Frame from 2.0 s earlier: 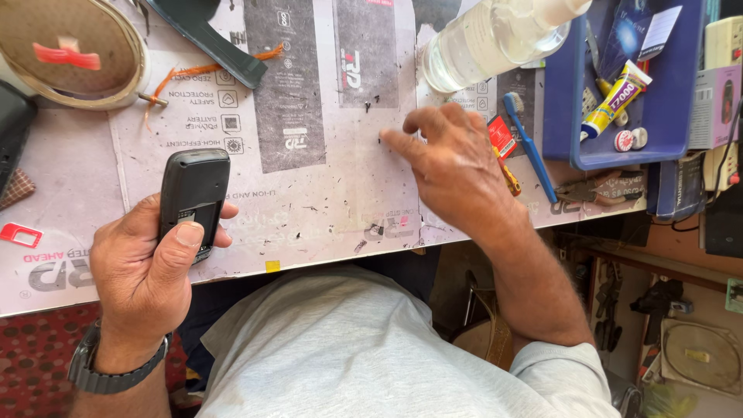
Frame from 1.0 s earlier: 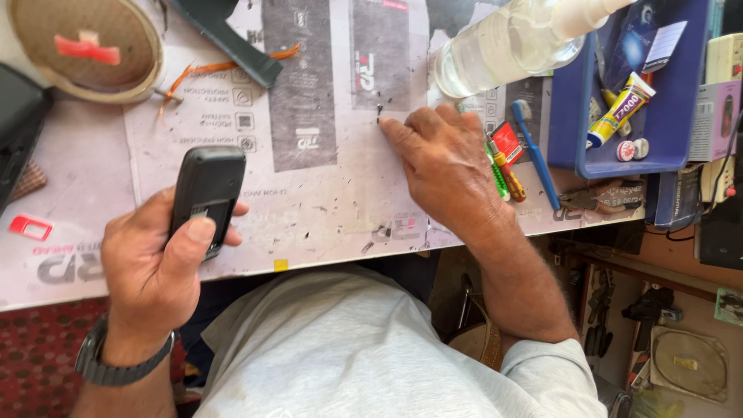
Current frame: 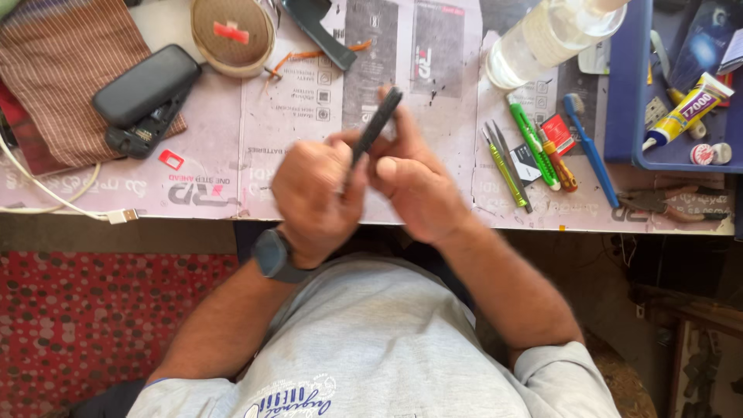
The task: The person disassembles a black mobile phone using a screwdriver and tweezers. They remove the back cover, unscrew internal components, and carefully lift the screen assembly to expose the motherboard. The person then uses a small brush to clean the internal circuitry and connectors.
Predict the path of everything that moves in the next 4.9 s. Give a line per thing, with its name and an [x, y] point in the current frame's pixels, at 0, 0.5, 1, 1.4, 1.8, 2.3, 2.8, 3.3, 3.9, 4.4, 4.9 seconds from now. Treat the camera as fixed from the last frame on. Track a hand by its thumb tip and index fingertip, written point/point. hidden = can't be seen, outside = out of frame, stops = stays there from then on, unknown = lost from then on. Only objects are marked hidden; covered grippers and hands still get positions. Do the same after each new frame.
black mobile phone: [371, 130] [388, 177] [384, 183] [381, 185] [380, 187] [375, 183] [376, 180] stops
left hand: [365, 151]/[355, 147] [381, 180]/[373, 153] [377, 184]/[364, 169] [375, 183]/[361, 168] [367, 178]/[360, 172] [380, 184]/[362, 169] [380, 181]/[365, 165] [375, 176]/[361, 166] [375, 178]/[360, 167] [376, 177]/[357, 167] [375, 171]/[368, 165]
right hand: [374, 159]/[389, 85] [388, 205]/[363, 150] [382, 210]/[361, 158] [378, 211]/[359, 156] [374, 211]/[359, 157] [372, 199]/[360, 165] [373, 194]/[360, 165] [374, 192]/[360, 167] [374, 191]/[359, 169] [376, 192]/[358, 170] [370, 189]/[359, 164]

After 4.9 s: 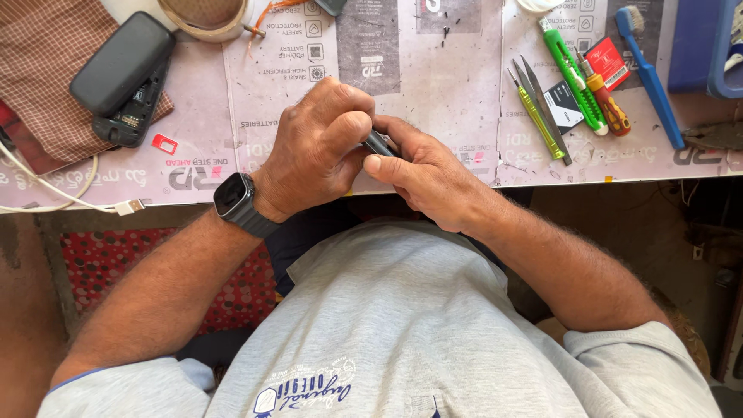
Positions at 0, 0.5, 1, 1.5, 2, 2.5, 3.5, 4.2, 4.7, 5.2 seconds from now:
black mobile phone: [380, 144] [378, 149] [377, 151] [381, 146] [386, 162] [380, 115] [372, 147] [372, 146] [372, 149] [367, 139]
left hand: [376, 138]/[362, 134] [375, 138]/[364, 137] [371, 140]/[360, 141] [373, 138]/[353, 135] [389, 205]/[374, 128] [376, 180]/[378, 147] [373, 151]/[342, 133] [373, 151]/[346, 135] [375, 152]/[342, 130] [376, 149]/[349, 123]
right hand: [370, 160]/[361, 129] [368, 161]/[360, 139] [364, 166]/[358, 142] [363, 168]/[364, 117] [372, 188]/[378, 121] [382, 152]/[369, 93] [372, 175]/[358, 114] [370, 175]/[358, 105] [375, 172]/[355, 115] [386, 148]/[350, 105]

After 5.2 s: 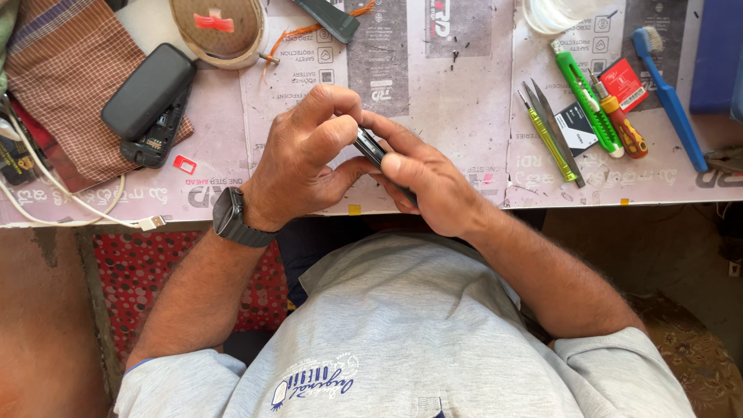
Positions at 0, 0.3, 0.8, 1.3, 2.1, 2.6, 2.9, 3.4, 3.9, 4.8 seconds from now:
black mobile phone: [373, 149] [379, 151] [377, 149] [378, 143] [397, 165] [379, 131] [377, 131] [391, 151] [388, 153] [391, 136]
left hand: [381, 158]/[352, 135] [377, 153]/[363, 130] [406, 185]/[363, 135] [414, 178]/[365, 135] [413, 181]/[396, 161] [379, 133]/[367, 84] [378, 142]/[373, 92] [394, 173]/[406, 145] [397, 185]/[402, 158] [380, 194]/[382, 89]
right hand: [390, 158]/[359, 115] [388, 139]/[356, 105] [383, 133]/[357, 99] [393, 129]/[369, 97] [385, 119]/[363, 108] [381, 148]/[371, 98] [384, 153]/[377, 95] [404, 166]/[381, 92] [396, 193]/[376, 104] [384, 192]/[385, 98]

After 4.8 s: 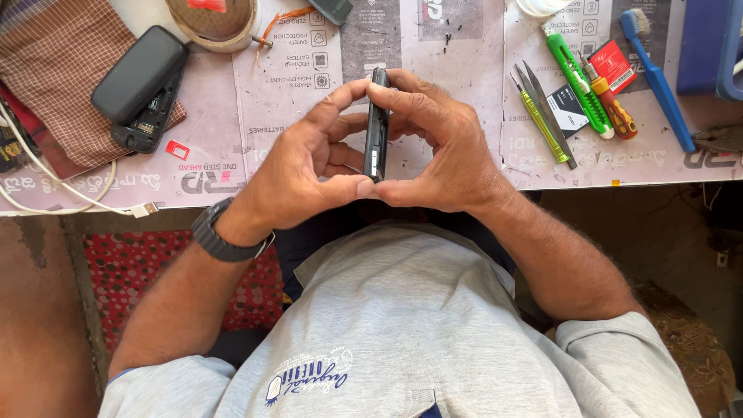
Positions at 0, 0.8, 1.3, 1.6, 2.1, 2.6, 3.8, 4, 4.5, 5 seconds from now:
left hand: [368, 185]/[367, 82] [357, 176]/[364, 86] [370, 174]/[359, 71] [375, 175]/[362, 74] [356, 151]/[360, 66] [362, 152]/[362, 64] [375, 146]/[360, 58] [375, 143]/[361, 63] [372, 144]/[377, 72] [374, 140]/[374, 71]
right hand: [373, 185]/[370, 90] [371, 184]/[363, 92] [363, 195]/[372, 61] [375, 187]/[365, 61] [375, 184]/[368, 63] [377, 181]/[367, 59] [384, 182]/[370, 58] [371, 184]/[366, 61] [373, 182]/[365, 76] [375, 177]/[366, 74]

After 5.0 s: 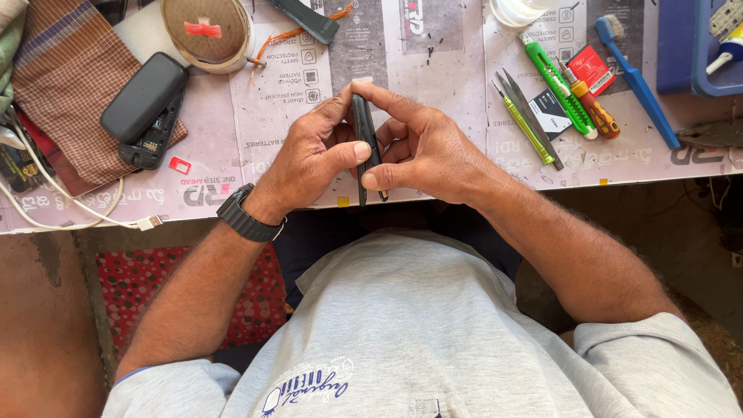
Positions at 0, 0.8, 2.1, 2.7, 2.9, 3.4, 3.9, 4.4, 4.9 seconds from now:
phone front cover with keypad: hidden [349, 141] [235, 143] stops
left hand: [365, 148]/[365, 84] [350, 132]/[357, 79] [355, 182]/[355, 138] [355, 161]/[371, 130] [356, 160]/[371, 132] [351, 157]/[368, 129] [342, 166]/[370, 130] [356, 169]/[367, 129] [357, 170]/[368, 131]
right hand: [368, 183]/[356, 87] [375, 174]/[368, 78] [377, 170]/[376, 96] [387, 149]/[387, 91] [383, 149]/[384, 94] [382, 145]/[383, 91] [382, 144]/[384, 90] [381, 150]/[387, 98] [374, 169]/[378, 162]

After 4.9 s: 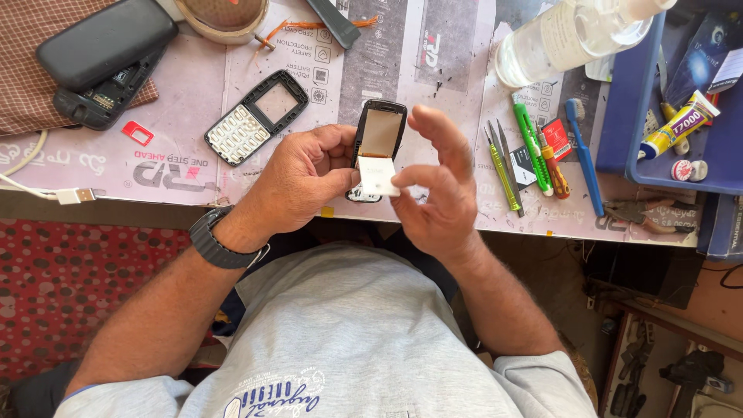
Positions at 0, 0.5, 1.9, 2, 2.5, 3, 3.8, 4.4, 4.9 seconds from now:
black mobile phone: [375, 151] [377, 151] [378, 137] [379, 141] [356, 150] [370, 142] [376, 135] [347, 128] [349, 136]
thin yellow-green screwdriver: [503, 174] [503, 174] [503, 174] [503, 174] [503, 174] [503, 174] [503, 174] [489, 153] [437, 183]
metal tweezers: [509, 168] [509, 168] [509, 168] [509, 168] [509, 168] [509, 168] [509, 168] [493, 156] [480, 150]
left hand: [361, 177]/[379, 141] [363, 176]/[379, 142] [366, 145]/[351, 113] [366, 142]/[354, 118] [316, 102]/[365, 114] [339, 119]/[375, 101] [373, 127]/[377, 107] [343, 113]/[355, 96] [344, 132]/[359, 110]
right hand: [385, 181]/[397, 175] [390, 156]/[418, 128] [399, 158]/[393, 128] [395, 166]/[389, 140] [383, 177]/[400, 165] [366, 191]/[376, 155] [390, 166]/[385, 139] [497, 173]/[504, 166] [487, 165]/[497, 164]

